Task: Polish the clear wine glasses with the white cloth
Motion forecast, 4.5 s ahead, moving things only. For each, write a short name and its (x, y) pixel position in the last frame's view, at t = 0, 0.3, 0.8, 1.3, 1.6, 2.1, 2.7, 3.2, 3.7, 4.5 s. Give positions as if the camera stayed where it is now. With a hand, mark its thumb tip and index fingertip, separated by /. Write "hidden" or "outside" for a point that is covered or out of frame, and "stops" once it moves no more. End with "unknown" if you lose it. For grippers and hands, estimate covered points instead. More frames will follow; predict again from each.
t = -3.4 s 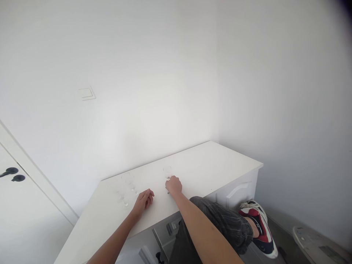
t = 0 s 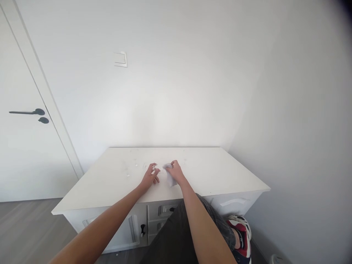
white cloth: (170, 175) (162, 176) (154, 171) (154, 171) (151, 168) (155, 168) (156, 169) (158, 169) (157, 167) (161, 166)
right hand: (167, 168)/(169, 166) (163, 170)/(163, 169) (162, 169)/(163, 169) (165, 168)/(161, 170) (161, 174)/(159, 165) (166, 170)/(167, 168) (167, 167)/(168, 166) (168, 166)/(168, 164) (166, 171)/(165, 166) (169, 169)/(165, 163)

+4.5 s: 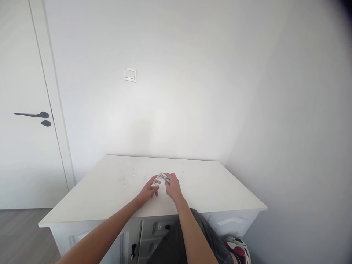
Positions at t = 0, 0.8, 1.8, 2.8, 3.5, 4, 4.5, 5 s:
white cloth: (164, 177) (164, 185) (166, 186) hidden (160, 185) (167, 183) (170, 183) (165, 182)
left hand: (159, 184)/(158, 176) (160, 188)/(158, 181) (158, 184)/(159, 181) (158, 182)/(157, 185) (155, 180)/(154, 187) (156, 181)/(157, 175) (159, 184)/(161, 188) (161, 187)/(162, 193)
right hand: (168, 181)/(164, 175) (164, 180)/(159, 178) (164, 177)/(164, 173) (159, 184)/(157, 179) (160, 184)/(159, 175) (167, 175)/(169, 173) (166, 176)/(168, 174) (167, 172)/(164, 175)

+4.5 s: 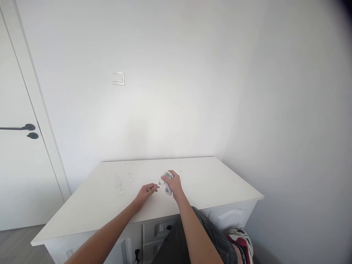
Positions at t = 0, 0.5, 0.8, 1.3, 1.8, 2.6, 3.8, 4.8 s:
white cloth: (167, 183) (162, 183) (158, 181) (156, 183) (158, 184) (161, 183) (158, 186) (157, 189)
left hand: (156, 186)/(159, 189) (159, 188)/(160, 195) (156, 187)/(158, 194) (157, 189)/(157, 196) (157, 187)/(157, 194) (158, 189)/(157, 197) (157, 190)/(157, 196) (156, 187)/(159, 184)
right hand: (162, 177)/(165, 175) (164, 173)/(161, 176) (158, 180)/(161, 172) (154, 184)/(161, 170) (161, 173)/(156, 182) (157, 176)/(157, 178) (157, 176)/(156, 178) (154, 186)/(158, 185)

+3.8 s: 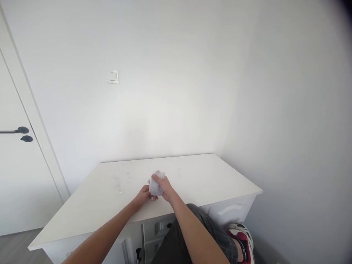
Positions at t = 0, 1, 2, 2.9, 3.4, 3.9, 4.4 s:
white cloth: (156, 185) (156, 188) (154, 185) (160, 178) (154, 182) stops
clear wine glass: (155, 181) (155, 179) (156, 175) (157, 174) (156, 176) stops
left hand: (156, 189)/(156, 195) (154, 186)/(157, 183) (159, 191)/(157, 192) (154, 185)/(153, 193) (154, 193)/(153, 194) stops
right hand: (154, 175)/(154, 177) (153, 185)/(156, 183) (153, 177)/(155, 179) (168, 168)/(159, 171) (151, 181)/(155, 171) (157, 175)/(161, 171) (155, 177)/(156, 174)

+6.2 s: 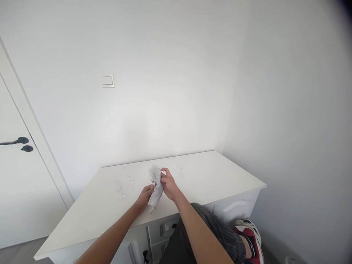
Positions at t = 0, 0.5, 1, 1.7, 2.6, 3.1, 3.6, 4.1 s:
white cloth: (156, 188) (156, 188) (156, 181) (158, 181) (159, 179) (155, 180) (169, 176) (157, 182)
right hand: (160, 180)/(159, 172) (161, 174)/(155, 171) (154, 181)/(158, 171) (156, 181)/(159, 172) (158, 178)/(160, 172) (157, 178)/(159, 171) (177, 168)/(174, 171) (165, 170)/(154, 177)

